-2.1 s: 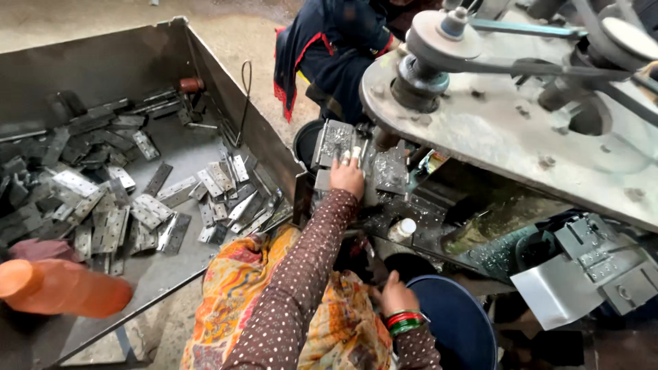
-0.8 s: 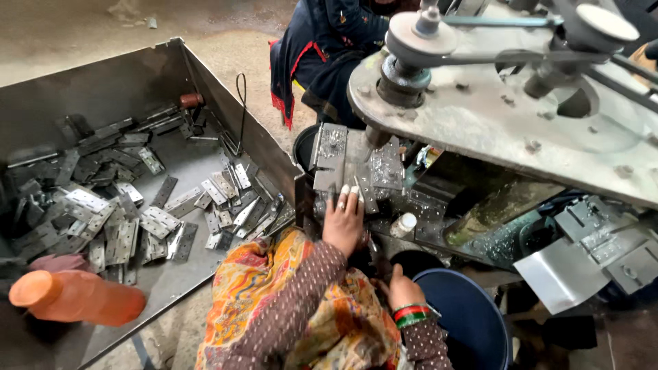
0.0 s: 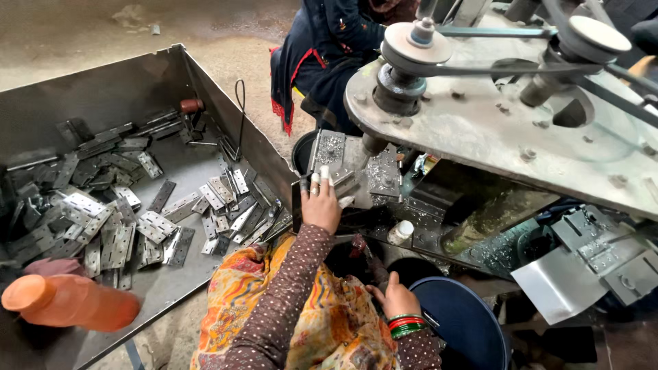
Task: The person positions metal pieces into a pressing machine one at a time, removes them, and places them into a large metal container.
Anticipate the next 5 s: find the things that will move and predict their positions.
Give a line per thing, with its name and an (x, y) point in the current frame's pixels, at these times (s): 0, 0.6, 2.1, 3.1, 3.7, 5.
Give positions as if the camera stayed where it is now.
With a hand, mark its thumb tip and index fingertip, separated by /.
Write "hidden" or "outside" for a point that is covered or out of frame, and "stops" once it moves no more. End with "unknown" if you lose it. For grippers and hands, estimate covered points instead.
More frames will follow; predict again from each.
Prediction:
steel hinge: (342, 184) (349, 174) (351, 156) (350, 148) stops
steel hinge: hidden hidden hidden hidden (195, 254) (348, 187)
left hand: (334, 199)/(326, 185) (355, 196)/(351, 189) (351, 187)/(349, 186) (228, 219)/(231, 217) (192, 252)/(191, 244) (362, 215)/(361, 210)
right hand: (369, 288)/(396, 278) (380, 284)/(392, 279) (355, 295)/(382, 276) (384, 283)/(407, 275) (385, 285)/(410, 279) (371, 287)/(394, 280)

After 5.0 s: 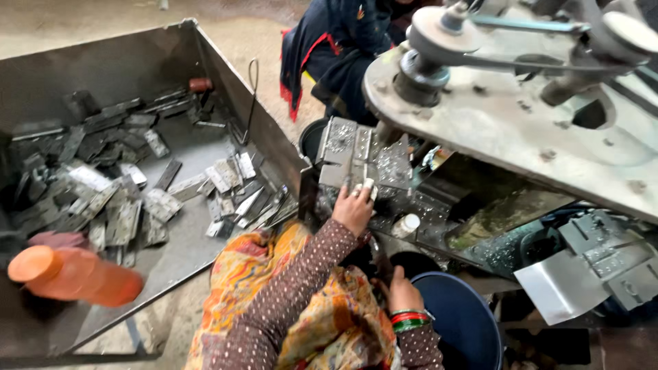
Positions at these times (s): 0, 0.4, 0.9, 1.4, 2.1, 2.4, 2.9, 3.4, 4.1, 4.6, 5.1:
steel hinge: (359, 179) (359, 168) (359, 165) (360, 158) (360, 150) (361, 148) (364, 148) (360, 157) (363, 167) (362, 173) (359, 168)
machine lever handle: (382, 264) (381, 265) (377, 271) (372, 273) (378, 264) (373, 268) (380, 267) (379, 273) (380, 263) (384, 264) (374, 272)
left hand: (372, 208)/(370, 203) (365, 190)/(361, 187) (360, 188)/(358, 185) (360, 180)/(359, 179) (359, 177)/(357, 178) (361, 173)/(360, 172) (364, 171)/(363, 172) (358, 186)/(358, 186) (367, 176)/(367, 168) (366, 200)/(360, 194) (365, 191)/(358, 191)
right hand: (374, 280)/(398, 274) (376, 279)/(398, 273) (369, 286)/(394, 274) (360, 296)/(388, 284) (373, 282)/(397, 276) (362, 288)/(390, 273) (369, 289)/(397, 281) (372, 294)/(396, 282) (373, 282)/(397, 276) (375, 280)/(400, 274) (369, 290)/(389, 278)

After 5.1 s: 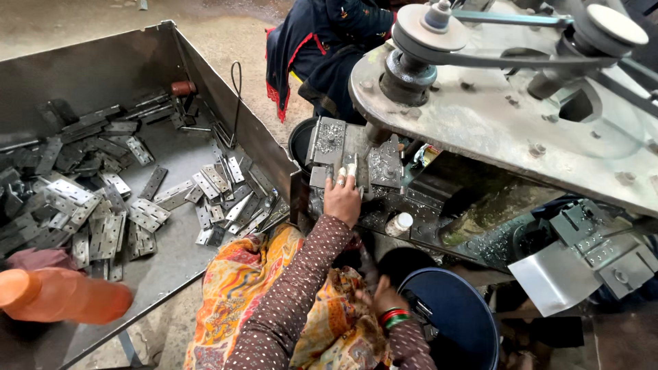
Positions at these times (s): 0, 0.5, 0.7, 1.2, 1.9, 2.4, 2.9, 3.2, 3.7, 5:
steel hinge: (350, 168) (350, 161) (353, 158) (354, 153) (356, 147) (356, 140) stops
steel hinge: (239, 209) (239, 209) (239, 209) (239, 209) (239, 209) (241, 207) (248, 210) (263, 190) (352, 181) (350, 171)
machine lever handle: (369, 270) (375, 266) (368, 273) (368, 275) (372, 270) (383, 262) (387, 263) (385, 264) (380, 265) (367, 272)
left hand: (357, 191)/(350, 191) (357, 185)/(352, 185) (354, 184)/(352, 183) (354, 181)/(351, 181) (362, 174)/(360, 176) (253, 210)/(249, 198) (248, 218)/(236, 211) (259, 205)/(251, 191) (360, 215)/(355, 215) (356, 189)/(353, 187)
right hand: (364, 289)/(384, 276) (368, 288)/(392, 276) (356, 294)/(385, 273) (357, 296)/(385, 276) (355, 285)/(381, 271) (375, 280)/(402, 276) (377, 281)/(405, 276) (375, 281)/(404, 278) (371, 283)/(395, 278) (353, 293)/(383, 273)

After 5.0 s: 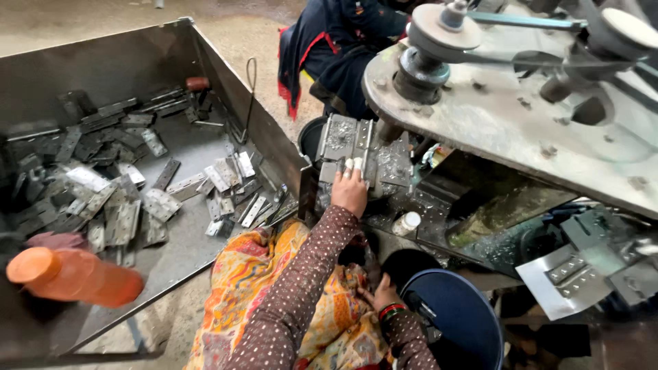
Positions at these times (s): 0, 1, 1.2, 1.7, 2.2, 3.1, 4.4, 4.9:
steel hinge: (358, 165) (362, 159) (362, 155) (364, 150) (361, 151) (365, 140) (351, 170) (363, 164)
machine lever handle: (372, 268) (385, 259) (375, 267) (382, 265) (384, 255) (376, 271) (386, 257) (384, 261)
left hand: (363, 185)/(360, 183) (362, 181)/(359, 178) (359, 181)/(357, 181) (364, 173)/(362, 175) (361, 174)/(359, 172) (366, 167)/(362, 168) (365, 185)/(343, 165) (367, 182)/(361, 172)
right hand: (358, 289)/(388, 270) (379, 278)/(401, 268) (361, 295)/(391, 272) (368, 285)/(398, 270) (377, 277)/(401, 267) (362, 291)/(392, 269) (375, 277)/(403, 269) (377, 281)/(398, 266)

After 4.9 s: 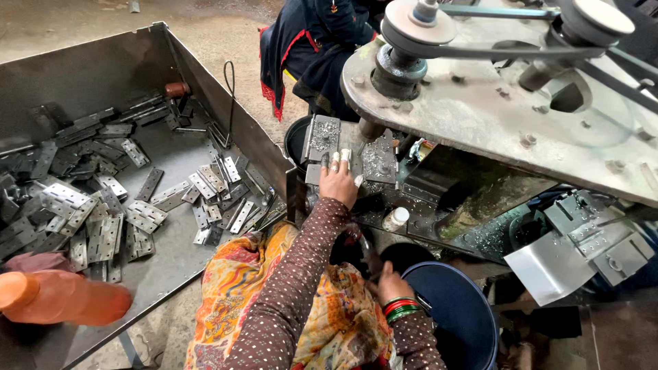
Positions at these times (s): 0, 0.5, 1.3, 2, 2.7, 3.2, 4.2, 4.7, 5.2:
steel hinge: (347, 164) (343, 161) (345, 145) (343, 148) (344, 145) (344, 144) (351, 139) stops
steel hinge: (203, 185) (203, 185) (203, 185) (203, 185) (203, 185) (203, 185) (211, 176) (297, 170) (346, 175)
machine lever handle: (373, 260) (372, 264) (364, 268) (372, 265) (381, 256) (373, 266) (387, 261) (378, 259) (376, 265)
left hand: (351, 182)/(346, 172) (345, 180)/(344, 172) (345, 171)/(344, 168) (352, 171)/(351, 173) (355, 165)/(350, 161) (350, 169)/(349, 168) (216, 187)/(219, 183) (304, 191)/(312, 178) (355, 193)/(346, 188)
right hand: (367, 280)/(387, 265) (367, 285)/(389, 271) (351, 293)/(382, 271) (363, 287)/(387, 269) (368, 273)/(398, 268) (359, 290)/(388, 268) (380, 282)/(408, 272) (369, 280)/(395, 274) (375, 280)/(391, 274)

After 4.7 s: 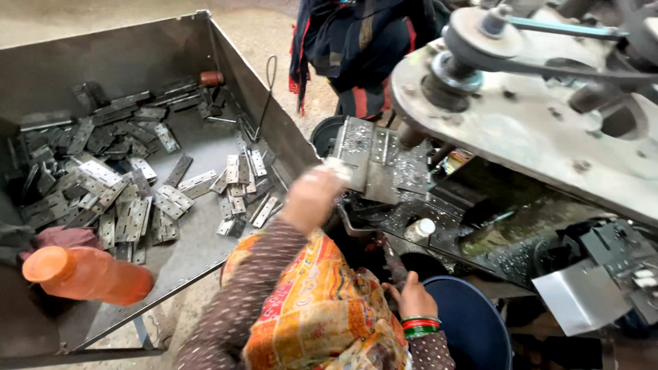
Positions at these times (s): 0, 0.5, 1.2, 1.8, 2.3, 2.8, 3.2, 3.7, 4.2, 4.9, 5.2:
steel hinge: (337, 171) (377, 179) (377, 166) (377, 163) (379, 154) (381, 147) (385, 192) (384, 176) (380, 177) (378, 171) (379, 167)
machine lever handle: (395, 266) (392, 272) (390, 271) (391, 271) (387, 276) (383, 277) (396, 266) (393, 264) (394, 270) (391, 265) (382, 275)
left hand: (333, 192)/(343, 179) (380, 197)/(370, 192) (374, 188)/(373, 187) (372, 185)/(370, 183) (372, 185)/(372, 178) (375, 175)/(373, 175) (380, 211)/(379, 196) (389, 181)/(388, 175) (378, 197)/(373, 183) (375, 192)/(371, 187) (375, 187)/(372, 182)
right hand: (385, 286)/(412, 283) (390, 287)/(407, 283) (387, 294)/(408, 281) (383, 290)/(408, 280) (375, 297)/(402, 283) (368, 294)/(398, 275) (385, 283)/(411, 278) (385, 285)/(408, 278) (385, 286)/(411, 282) (385, 284)/(408, 278) (368, 293)/(398, 273)

